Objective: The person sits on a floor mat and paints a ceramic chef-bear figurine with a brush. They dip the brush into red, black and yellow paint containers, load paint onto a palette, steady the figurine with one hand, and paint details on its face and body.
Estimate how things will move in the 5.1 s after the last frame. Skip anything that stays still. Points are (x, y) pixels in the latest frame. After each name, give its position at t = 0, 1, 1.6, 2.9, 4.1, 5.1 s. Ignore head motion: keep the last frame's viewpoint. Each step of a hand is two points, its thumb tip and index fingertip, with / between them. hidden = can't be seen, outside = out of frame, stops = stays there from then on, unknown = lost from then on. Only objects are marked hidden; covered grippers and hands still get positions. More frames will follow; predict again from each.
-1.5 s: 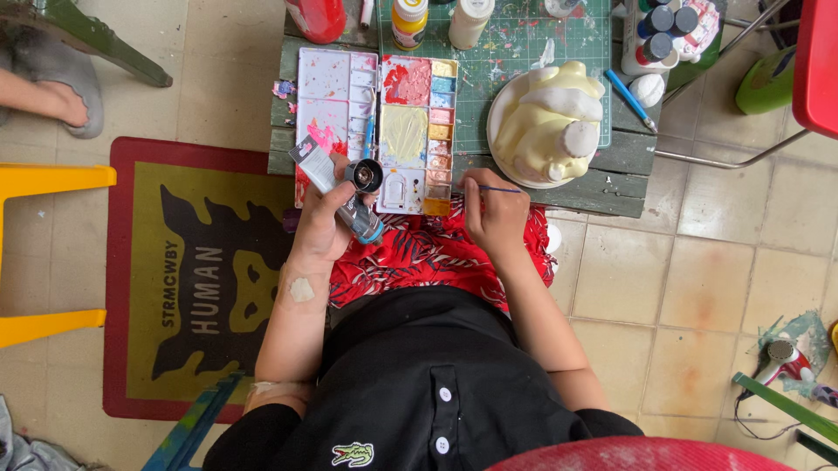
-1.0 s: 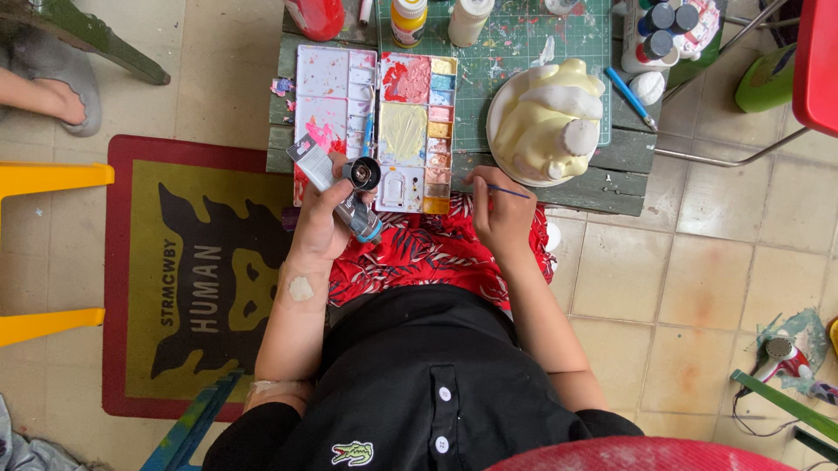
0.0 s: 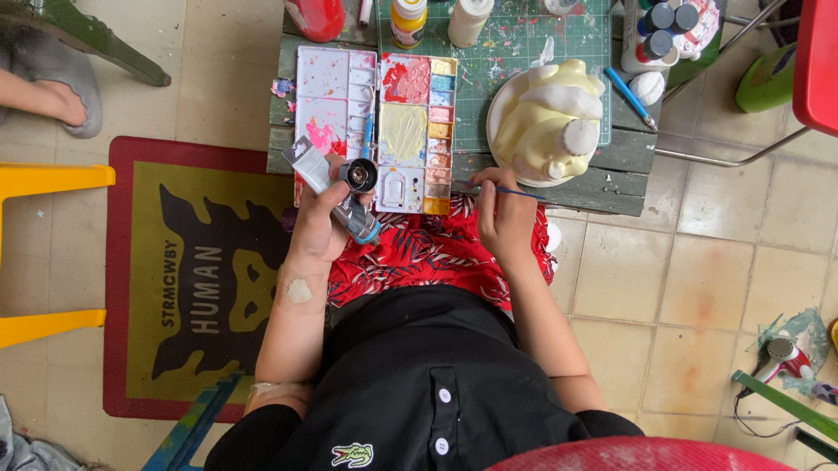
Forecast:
thin blue paintbrush: (495, 188) (507, 209) (519, 220) (483, 220) (505, 203) (489, 193)
silver and brown acrylic paint tube: (331, 191) (335, 188) (359, 198) (371, 199) (355, 204) (336, 195)
black tube cap: (360, 175) (365, 170) (392, 191) (404, 200) (386, 199) (369, 186)
left hand: (345, 186)/(339, 178) (349, 182)/(345, 174) (373, 203)/(370, 181) (390, 211)/(377, 190) (367, 209)/(362, 193) (349, 198)/(341, 185)
right hand: (484, 180)/(477, 177) (507, 215)/(493, 204) (539, 235)/(509, 215) (483, 212)/(471, 215) (507, 193)/(494, 192) (487, 183)/(475, 184)

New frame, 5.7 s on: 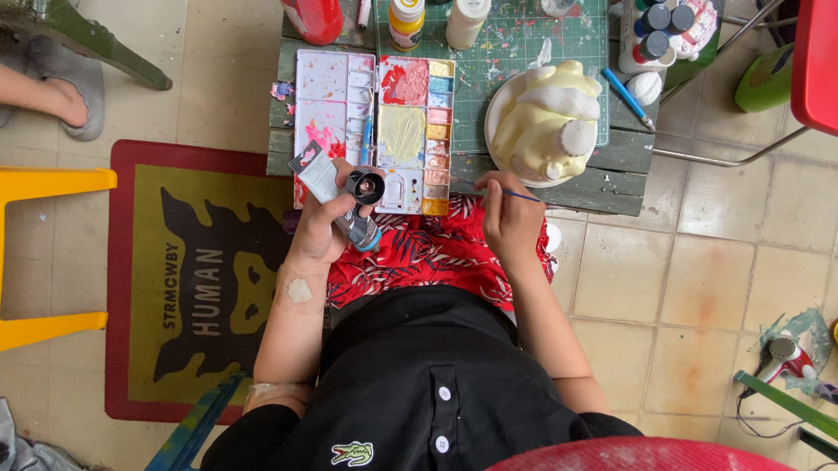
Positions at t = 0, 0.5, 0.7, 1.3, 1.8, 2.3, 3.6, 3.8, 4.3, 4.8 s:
thin blue paintbrush: (495, 190) (487, 187) (489, 185) (484, 185) (495, 178) (491, 183) (479, 185) (476, 182) (473, 182) (481, 180)
right hand: (489, 180)/(476, 183) (482, 177)/(471, 182) (482, 177)/(471, 180) (478, 177)/(473, 183) (488, 169)/(474, 176) (488, 175)/(479, 179) (466, 176)/(470, 178) (467, 172)/(470, 176) (460, 174)/(461, 174) (470, 171)/(466, 176)

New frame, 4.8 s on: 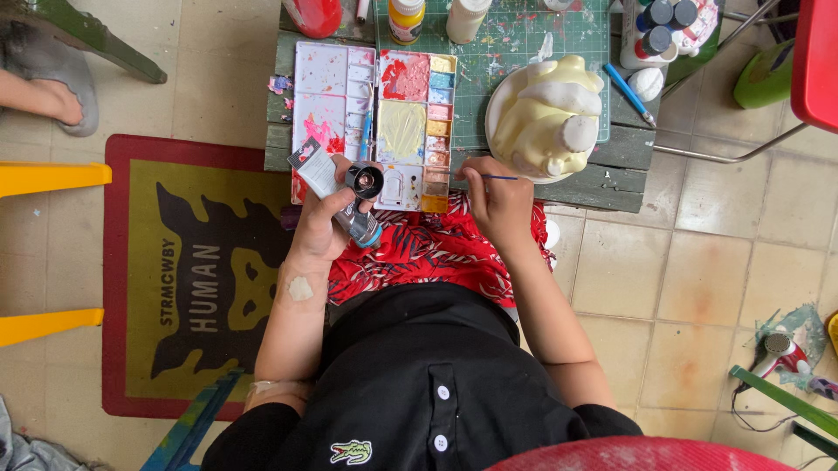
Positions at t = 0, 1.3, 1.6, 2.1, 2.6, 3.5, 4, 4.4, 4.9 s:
thin blue paintbrush: (481, 177) (494, 179) (497, 192) (526, 191) (448, 155) (466, 172) (475, 163) (442, 179) (441, 136)
silver and brown acrylic paint tube: (334, 191) (335, 191) (334, 191) (341, 188) (384, 200) (342, 184) (329, 184) (321, 179) (306, 161)
black tube cap: (367, 181) (367, 181) (367, 178) (371, 175) (411, 189) (416, 192) (407, 186) (402, 194) (386, 165)
left hand: (350, 193)/(340, 183) (350, 192)/(340, 181) (350, 192)/(340, 181) (352, 186)/(358, 173) (389, 185)/(409, 173) (340, 171)/(349, 158) (319, 173)/(324, 154) (308, 166)/(319, 146) (280, 148)/(304, 129)
right hand: (470, 167)/(465, 173) (487, 169)/(474, 174) (492, 191)/(486, 184) (524, 200)/(509, 196) (417, 203)/(460, 189) (405, 212)/(448, 203) (404, 202)/(449, 185) (400, 189)/(436, 170) (384, 195)/(421, 163)

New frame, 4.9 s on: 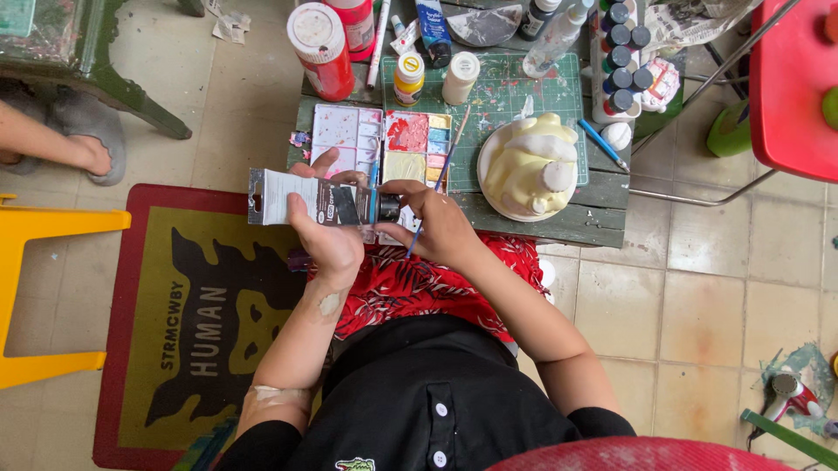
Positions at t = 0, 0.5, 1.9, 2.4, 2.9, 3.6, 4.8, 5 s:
thin blue paintbrush: (439, 181) (462, 161) (682, 149) (668, 153) (499, 129) (470, 112) (481, 103) (511, 127)
silver and brown acrylic paint tube: (317, 201) (331, 168) (408, 33) (388, 54) stops
black tube cap: (389, 207) (411, 188) hidden (375, 82) stops
white cap of yellow paint bottle: (410, 65) (410, 65) hidden (387, 73) (389, 78) (377, 148) (374, 158) (388, 152)
left hand: (293, 191)/(315, 175) (315, 157)/(339, 144) (427, 66)/(400, 20) (397, 99)/(382, 60) (401, 98)/(387, 64) (395, 172)/(373, 134) (395, 173)/(372, 146) (406, 166)/(385, 139)
right hand: (387, 233)/(421, 204) (397, 198)/(430, 185) (623, 152)/(623, 160) (591, 153)/(594, 156) (496, 160)/(490, 130) (464, 107)/(465, 111) (478, 94)/(478, 99) (511, 121)/(508, 120)

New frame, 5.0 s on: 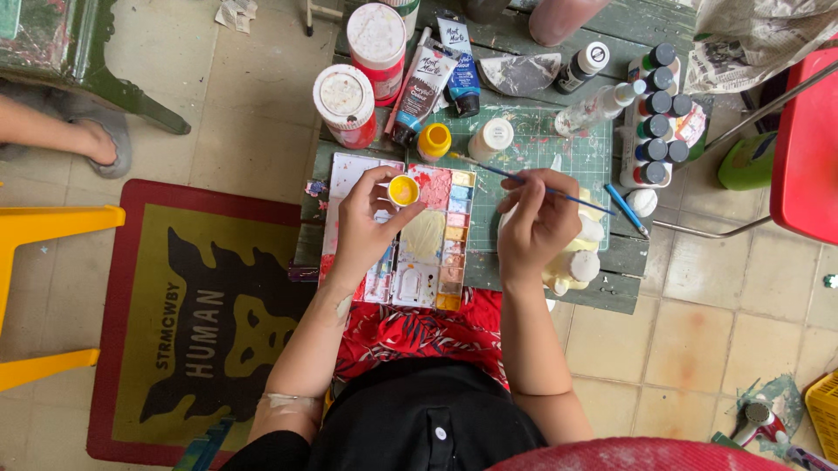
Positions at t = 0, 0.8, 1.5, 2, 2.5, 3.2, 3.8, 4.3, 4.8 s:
thin blue paintbrush: (534, 184) (509, 273) (498, 275) (498, 276) (496, 265) (495, 269) (491, 269) (493, 265) (481, 265)
white cap of yellow paint bottle: (403, 191) (371, 243) (376, 244) (374, 244) (368, 240) (362, 240) stops
left hand: (420, 205)/(400, 175) (389, 254)/(364, 228) (391, 258)/(368, 230) (390, 257)/(368, 229) (385, 251)/(361, 226) (381, 251)/(358, 227) (373, 249)/(352, 223) stops
right hand: (535, 179)/(532, 176) (512, 268)/(504, 263) (502, 272)/(490, 268) (499, 269)/(489, 266) (495, 261)/(483, 261) (495, 261)/(484, 262) (491, 262)/(481, 262) (490, 258)/(481, 260) (473, 260)/(469, 261)

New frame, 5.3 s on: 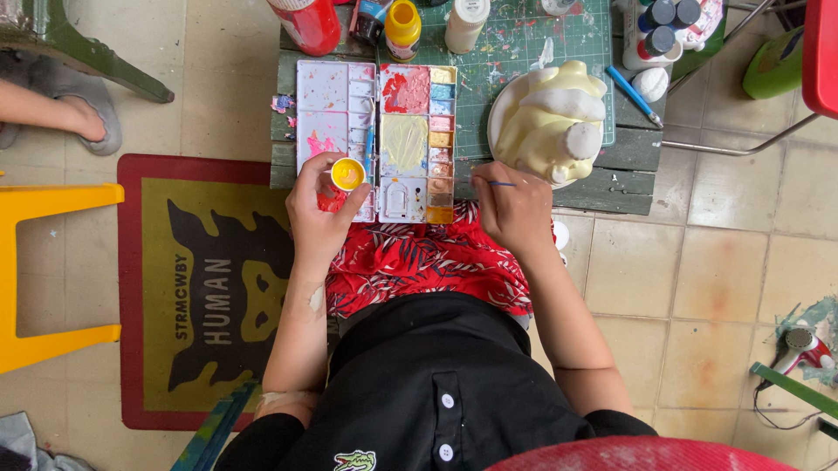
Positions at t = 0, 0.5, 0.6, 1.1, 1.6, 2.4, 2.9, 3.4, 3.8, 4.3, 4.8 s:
thin blue paintbrush: (484, 183) (501, 175) (499, 180) (497, 184) (504, 184) (499, 187) (497, 187) (488, 187) (490, 181) (501, 190) (502, 199)
right hand: (479, 179)/(478, 181) (496, 168)/(486, 175) (496, 172)/(485, 177) (503, 175)/(490, 179) (508, 176)/(492, 181) (497, 182)/(486, 185) (497, 179)/(485, 185) (482, 181)/(481, 183) (485, 177)/(479, 179) (505, 185)/(493, 185) (501, 191)/(490, 191)

